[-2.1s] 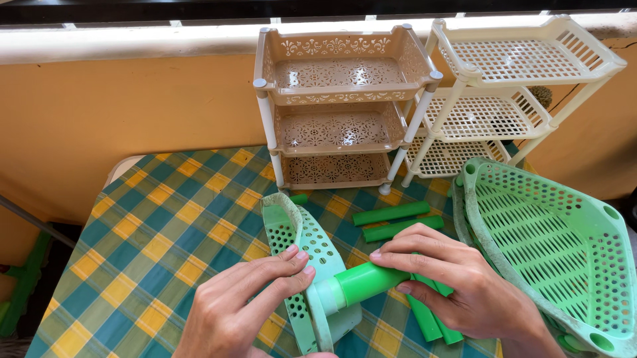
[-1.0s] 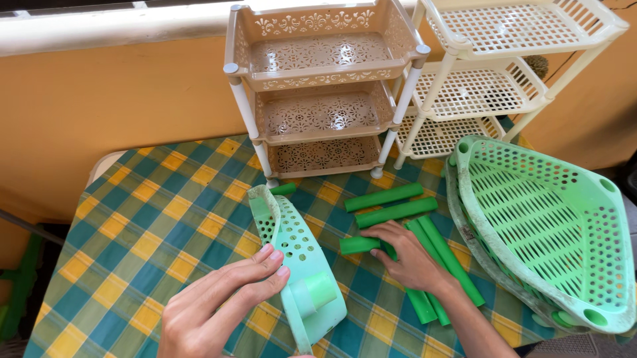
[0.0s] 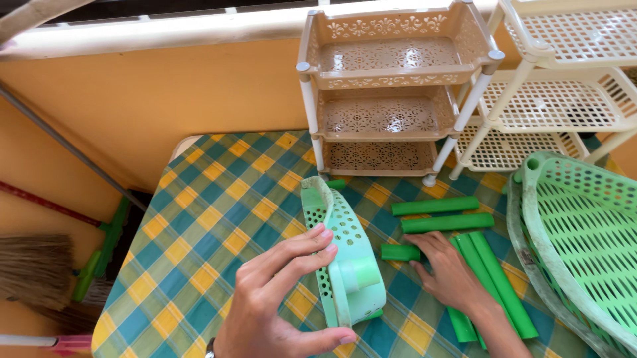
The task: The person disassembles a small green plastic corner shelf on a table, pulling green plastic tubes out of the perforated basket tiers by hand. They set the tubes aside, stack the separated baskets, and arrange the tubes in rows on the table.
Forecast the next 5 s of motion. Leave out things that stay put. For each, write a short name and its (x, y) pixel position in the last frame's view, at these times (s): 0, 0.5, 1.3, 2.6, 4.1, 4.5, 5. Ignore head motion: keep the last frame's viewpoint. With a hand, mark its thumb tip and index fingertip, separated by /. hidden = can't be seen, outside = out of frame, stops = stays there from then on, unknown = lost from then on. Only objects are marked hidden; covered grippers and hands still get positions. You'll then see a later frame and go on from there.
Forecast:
green perforated corner basket: (343, 254) (339, 253) (346, 250) (305, 244) (320, 268) (321, 263) (322, 262)
short green plastic tube: (373, 314) (363, 318) (370, 315) (367, 326) (358, 258) (358, 237) (357, 240)
short green plastic tube: (335, 184) (333, 189) (340, 186) hidden (353, 351) (354, 347) (353, 344)
left hand: (354, 329)/(330, 252) (369, 332)/(336, 233) (325, 343)/(328, 314) outside/(326, 333) (301, 258)/(293, 256) (325, 276)/(312, 228) (327, 275)/(311, 220)
right hand: (414, 265)/(407, 237) (381, 329)/(373, 294) (373, 324)/(360, 301) (385, 323)/(374, 306) (374, 253)/(361, 238) (370, 230)/(357, 217) (348, 260)/(319, 229)

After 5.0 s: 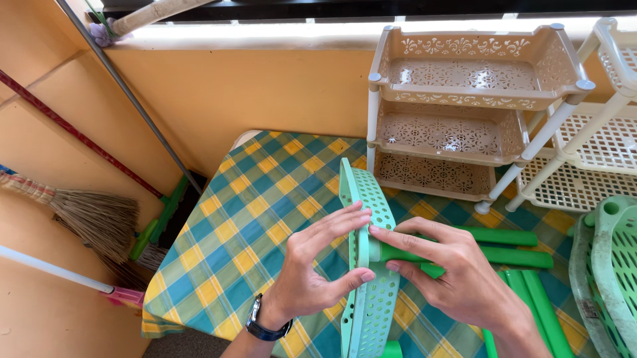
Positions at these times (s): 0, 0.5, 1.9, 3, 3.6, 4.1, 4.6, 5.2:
green perforated corner basket: (370, 264) (366, 261) (371, 262) (371, 261) (371, 259) (372, 262) (372, 256) (360, 254)
short green plastic tube: (408, 250) (402, 250) (428, 257) (444, 289) (444, 290) (444, 292) (438, 291) (438, 291)
short green plastic tube: (392, 350) (387, 350) (394, 348) (401, 336) (402, 335) (403, 339) (399, 347) (393, 345)
left hand: (375, 277)/(367, 220) (369, 277)/(364, 225) (368, 281)/(363, 231) (367, 284)/(359, 234) (366, 283)/(357, 231) (367, 284)/(358, 231) (367, 265)/(360, 215) (351, 228)/(341, 177)
right hand: (395, 268)/(373, 231) (394, 268)/(369, 238) (441, 278)/(429, 238) (452, 305)/(450, 283) (452, 307)/(449, 287) (452, 311)/(450, 287) (430, 348)/(426, 318) (396, 330)/(392, 329)

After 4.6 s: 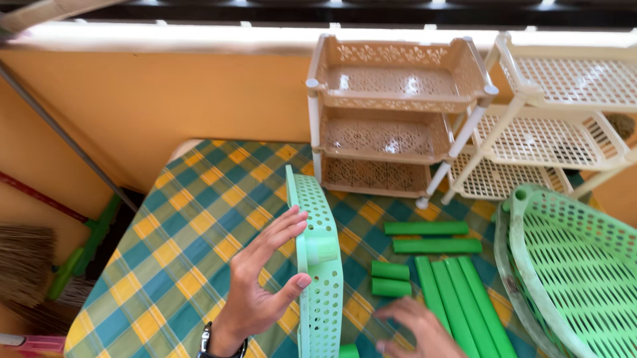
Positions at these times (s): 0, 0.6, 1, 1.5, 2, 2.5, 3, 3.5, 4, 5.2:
green perforated corner basket: (318, 264) (311, 260) (316, 256) (330, 255) (306, 266) (306, 263) (298, 257) (296, 256) (310, 273) (308, 274)
short green plastic tube: (348, 352) (347, 347) (347, 346) (346, 344) (343, 345) (348, 344) (352, 343) (362, 329) (379, 275) (373, 239)
left hand: (314, 274)/(304, 224) (296, 237)/(283, 186) (267, 286)/(270, 243) outside/(302, 326) outside/(308, 336) outside/(304, 340) outside/(297, 344) outside/(296, 344) (315, 330)/(306, 300) (313, 289)/(291, 204)
right hand: (384, 343)/(379, 314) (353, 329)/(349, 329) (355, 333)/(348, 326) (364, 343)/(350, 331) (364, 346)/(349, 332) (371, 343)/(353, 332) (383, 336)/(358, 324) (391, 320)/(373, 298) (408, 266)/(392, 245) (359, 270)/(335, 211)

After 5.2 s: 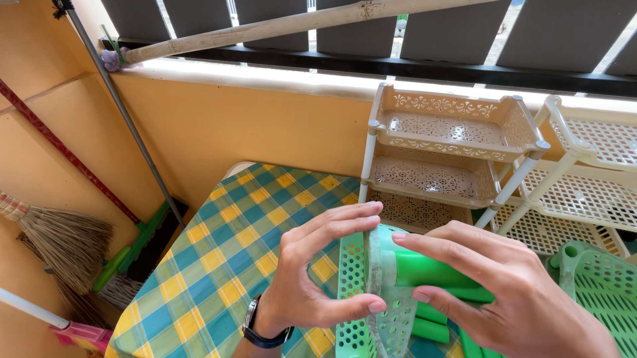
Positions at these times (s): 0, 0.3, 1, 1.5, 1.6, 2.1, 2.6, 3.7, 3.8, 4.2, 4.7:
green perforated corner basket: (378, 290) (374, 288) (375, 283) (376, 288) (376, 289) (379, 292) (383, 295) (383, 292) (384, 291) (389, 297) (392, 295)
short green plastic tube: (436, 270) (431, 277) (433, 280) (436, 285) (438, 286) (443, 292) (447, 297) (449, 292) (450, 292) (456, 300) (461, 301)
left hand: (380, 305)/(368, 226) (378, 312)/(369, 228) (377, 315)/(369, 233) (378, 322)/(371, 238) (378, 323)/(373, 239) (381, 330)/(377, 245) (385, 339)/(381, 252) (382, 329)/(377, 242) (383, 329)/(378, 242) (385, 335)/(381, 250) (390, 338)/(385, 252)
right hand: (419, 298)/(401, 239) (419, 305)/(388, 250) (422, 309)/(384, 258) (426, 314)/(387, 262) (428, 315)/(389, 264) (435, 319)/(394, 270) (444, 327)/(394, 275) (463, 321)/(433, 266) (466, 321)/(436, 267) (472, 328)/(442, 275) (475, 332)/(452, 279)

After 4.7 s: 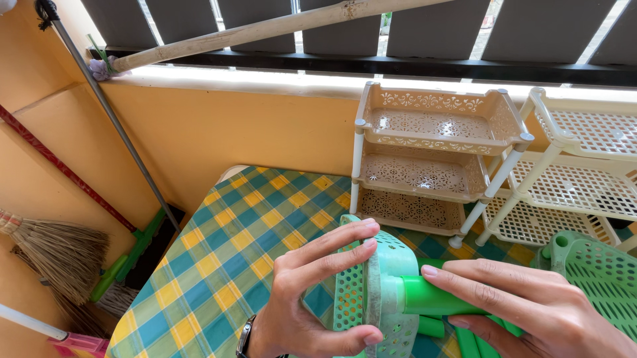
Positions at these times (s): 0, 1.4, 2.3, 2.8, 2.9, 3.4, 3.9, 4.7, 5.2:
green perforated corner basket: (375, 292) (374, 262) (380, 275) (397, 292) (404, 296) (399, 297) (405, 292) (354, 272) (280, 266)
short green plastic tube: (446, 295) (425, 343) (427, 349) stops
left hand: (374, 334)/(368, 250) (350, 325)/(336, 238) (360, 343)/(339, 247) (406, 327)/(394, 237) (422, 327)/(409, 236) (386, 286)/(374, 217) (335, 313)/(329, 293) (276, 283)/(279, 267) (209, 256)/(212, 243)
right hand: (462, 325)/(438, 274) outside/(421, 329) outside/(424, 332) (462, 346)/(474, 283) (450, 353)/(472, 276) (435, 300)/(445, 262) (456, 294)/(467, 256) (439, 261)/(449, 233) (370, 284)/(369, 273)

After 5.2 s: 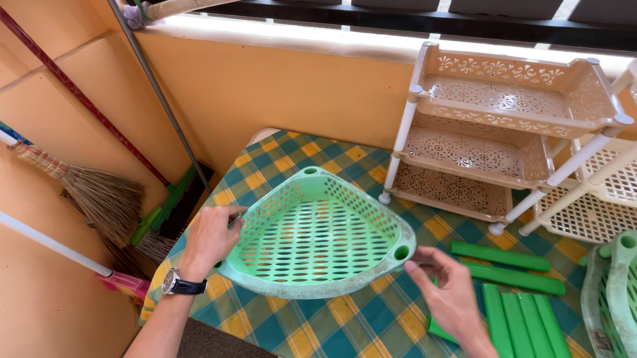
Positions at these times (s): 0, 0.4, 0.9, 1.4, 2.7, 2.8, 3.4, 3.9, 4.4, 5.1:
green perforated corner basket: (314, 239) (301, 248) (301, 252) (323, 245) stops
green perforated corner basket: (624, 298) (624, 298) (624, 298) (624, 298) outside outside outside outside (502, 267) (301, 233)
left hand: (242, 220)/(245, 208) (233, 223)/(241, 211) (238, 225)/(246, 212) (265, 214)/(262, 199) outside outside outside (632, 250)/(634, 204) (347, 218)/(341, 184) (194, 245)/(185, 224)
right hand: (407, 266)/(405, 254) (379, 290)/(379, 283) (376, 300)/(378, 293) (394, 309)/(399, 289) outside outside outside unknown

